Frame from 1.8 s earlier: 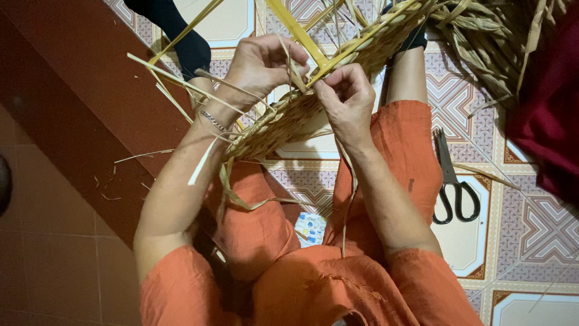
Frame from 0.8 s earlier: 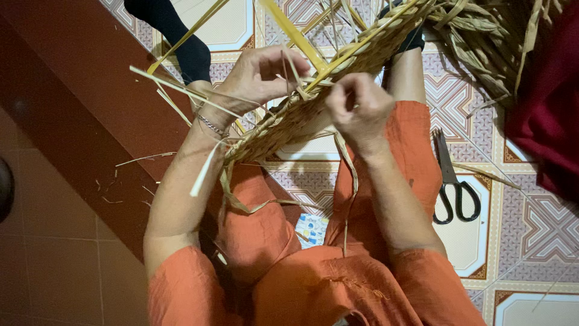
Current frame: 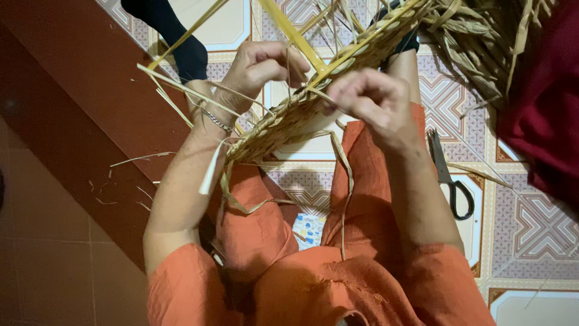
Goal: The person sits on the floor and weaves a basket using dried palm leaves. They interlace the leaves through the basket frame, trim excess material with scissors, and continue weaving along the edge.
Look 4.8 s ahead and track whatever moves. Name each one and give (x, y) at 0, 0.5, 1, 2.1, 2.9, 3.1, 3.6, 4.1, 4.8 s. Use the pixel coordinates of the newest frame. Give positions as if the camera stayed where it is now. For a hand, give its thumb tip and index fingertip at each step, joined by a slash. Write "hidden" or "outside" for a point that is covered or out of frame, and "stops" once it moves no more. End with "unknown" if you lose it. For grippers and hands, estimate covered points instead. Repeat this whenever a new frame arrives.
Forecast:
left hand: (286, 74)/(304, 68) (299, 65)/(297, 30) (291, 46)/(289, 48) (302, 78)/(305, 69) (305, 69)/(307, 63) (301, 68)/(303, 63) (303, 65)/(304, 57) (305, 76)/(305, 69) (298, 66)/(302, 64)
right hand: (351, 98)/(348, 106) (336, 62)/(336, 61) (318, 82)/(332, 85) (342, 85)/(345, 89) (346, 62)/(341, 56) (328, 88)/(342, 83) (317, 83)/(332, 85) (319, 87)/(325, 82) (346, 79)/(349, 84)

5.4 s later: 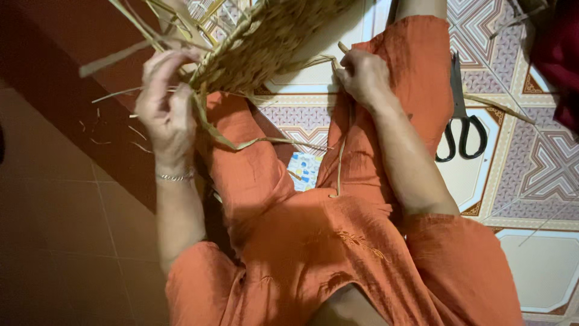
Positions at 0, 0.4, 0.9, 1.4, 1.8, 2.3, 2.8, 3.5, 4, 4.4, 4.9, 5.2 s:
woven basket with yellow frame: (262, 38) (274, 38) (293, 36) (295, 41) (294, 42) (287, 54) (295, 13) (309, 10) (305, 17) (305, 13) stops
black scissors: (460, 113) (460, 113) (460, 113) (460, 113) (460, 113) (462, 105) (458, 101) (481, 126) stops
long dried palm leaf strip: (349, 107) (355, 115) (371, 105) (571, 129) (503, 127) stops
tapered dried palm leaf strip: (233, 146) (233, 146) (233, 146) (233, 146) (233, 146) (241, 147) (202, 126) (189, 132) (187, 131) (195, 123) (200, 135) (200, 132)
left hand: (185, 82)/(188, 52) (224, 56)/(223, 36) (235, 106)/(212, 99) (226, 75)/(226, 75) (214, 68)/(213, 59) (221, 104)/(216, 101) (258, 104)/(249, 107) (234, 94)/(234, 89) (241, 100)/(234, 85) (241, 98)/(237, 83) (248, 90)/(239, 80) (241, 92)/(230, 81)
right hand: (339, 68)/(343, 61) (338, 77)/(344, 68) (371, 71)/(369, 71) (568, 114)/(566, 116) (475, 126)/(479, 121) (457, 113)/(473, 102) (452, 110)/(473, 89) (269, 99)/(257, 94) (251, 98)/(226, 86) (237, 92)/(225, 87) (240, 69)/(233, 55) (234, 68)/(225, 51)

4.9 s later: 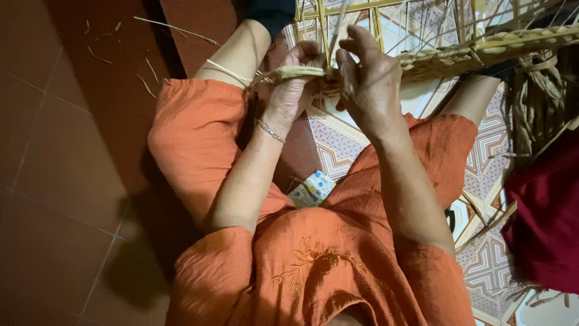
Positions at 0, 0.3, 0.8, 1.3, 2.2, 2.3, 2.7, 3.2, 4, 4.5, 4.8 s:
woven basket with yellow frame: (434, 47) (436, 45) (444, 44) (470, 59) (465, 64) (463, 64) (464, 62) (466, 63) (460, 59) (460, 60) (471, 58)
tapered dried palm leaf strip: (270, 75) (272, 73) (279, 75) (316, 124) stops
left hand: (323, 66)/(320, 50) (317, 62)/(311, 44) (306, 97)/(304, 82) (364, 51)/(378, 31) (360, 63)/(358, 56) (359, 63)/(359, 55) (358, 62)/(362, 57) (362, 61)/(359, 56) (343, 81)/(353, 67) (344, 82)/(349, 65) (354, 84)/(363, 53)
right hand: (348, 46)/(350, 28) (344, 41)/(350, 20) (359, 55)/(356, 46) (366, 86)/(372, 89) (362, 77)/(371, 89) (361, 77)/(370, 87) (360, 79)/(372, 85) (357, 80)/(366, 81) (409, 83)/(406, 93) (410, 84)/(414, 90) (412, 90)/(421, 74)

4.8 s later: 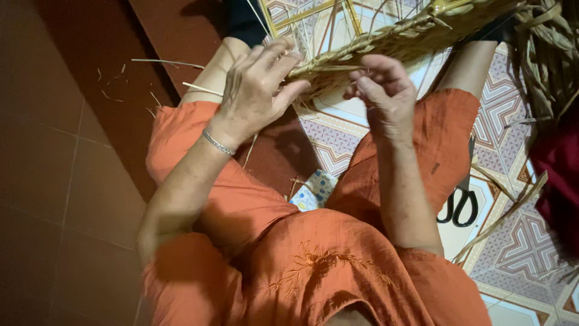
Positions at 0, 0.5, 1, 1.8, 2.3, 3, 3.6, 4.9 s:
woven basket with yellow frame: (398, 34) (420, 38) (420, 41) (407, 43) (405, 39) (374, 41) (364, 40) (368, 31)
black scissors: (463, 188) (463, 188) (463, 188) (463, 188) (463, 188) (463, 188) (452, 186) (308, 162)
tapered dried palm leaf strip: (252, 145) (252, 145) (252, 145) (252, 145) (252, 145) (259, 87) (217, 95) (213, 100)
left hand: (302, 85)/(298, 55) (338, 66)/(338, 49) (341, 65)/(342, 53) (334, 59)/(339, 54) (345, 35)/(338, 34) (256, 97)/(260, 91) (255, 91)/(256, 86) (246, 92)/(252, 92)
right hand: (361, 77)/(367, 60) (359, 70)/(358, 65) (352, 69)/(368, 66) (348, 68)/(364, 74) (347, 74)/(359, 64) (466, 161)/(477, 164) (434, 190)/(455, 188) (319, 177)/(300, 158)

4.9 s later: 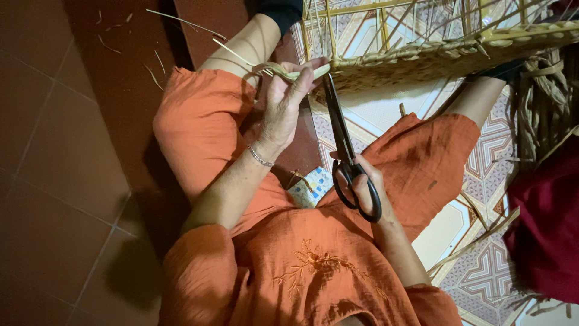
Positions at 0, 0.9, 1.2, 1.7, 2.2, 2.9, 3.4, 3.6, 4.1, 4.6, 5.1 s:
woven basket with yellow frame: (439, 47) (440, 52) (441, 52) (457, 62) (457, 62) (457, 62) (457, 62) (457, 62) (457, 62) (469, 41) (462, 48)
black scissors: (347, 158) (336, 150) (332, 144) (495, 233) (496, 255) (498, 298) stops
tapered dried palm leaf strip: (267, 69) (271, 71) (271, 73) (322, 113) (436, 143) (547, 191) outside (574, 150) (545, 142) (469, 158) (458, 158)
left hand: (306, 71)/(308, 72) (305, 76)/(304, 81) (298, 76)/(299, 81) (349, 158)/(374, 124) (358, 225)/(426, 224) (404, 199)/(466, 198) (376, 176)/(371, 174) (368, 172)/(361, 170) (362, 158)/(363, 153) (531, 22)/(539, 11) (502, 44)/(507, 38)
right hand: (361, 176)/(333, 153) (334, 158)/(328, 149) (332, 152)/(327, 146) (486, 235)/(479, 239) (437, 280)/(441, 285) (511, 252)/(474, 208) outside outside outside (515, 81)/(515, 79) (509, 79)/(515, 77)

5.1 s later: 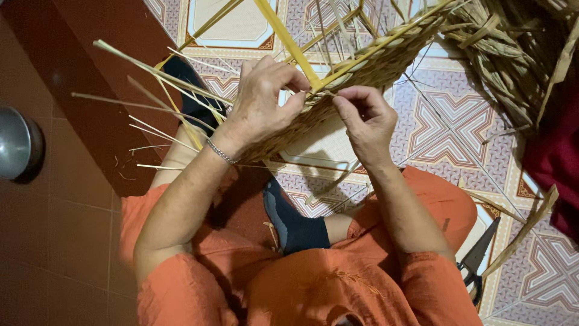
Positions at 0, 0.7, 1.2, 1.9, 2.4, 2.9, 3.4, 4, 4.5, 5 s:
tapered dried palm leaf strip: (351, 168) (344, 152) (340, 153) (337, 165) (331, 160) (335, 164) (332, 160) (355, 152) (443, 133) (411, 170)
left hand: (300, 95)/(303, 89) (318, 97)/(302, 92) (316, 100)/(305, 85) (308, 81)/(304, 81) (314, 86)/(315, 82) (300, 91)/(304, 83) (298, 75)/(296, 80) (312, 94)/(314, 86) (314, 91)/(317, 82) (309, 94)/(320, 65)
right hand: (339, 100)/(343, 96) (343, 107)/(343, 102) (344, 104)/(344, 99) (322, 103)/(325, 103) (317, 98)/(325, 104) (320, 103)/(323, 105) (318, 100)/(326, 103) (335, 113)/(337, 105) (483, 170)/(491, 144) (500, 182)/(492, 182)

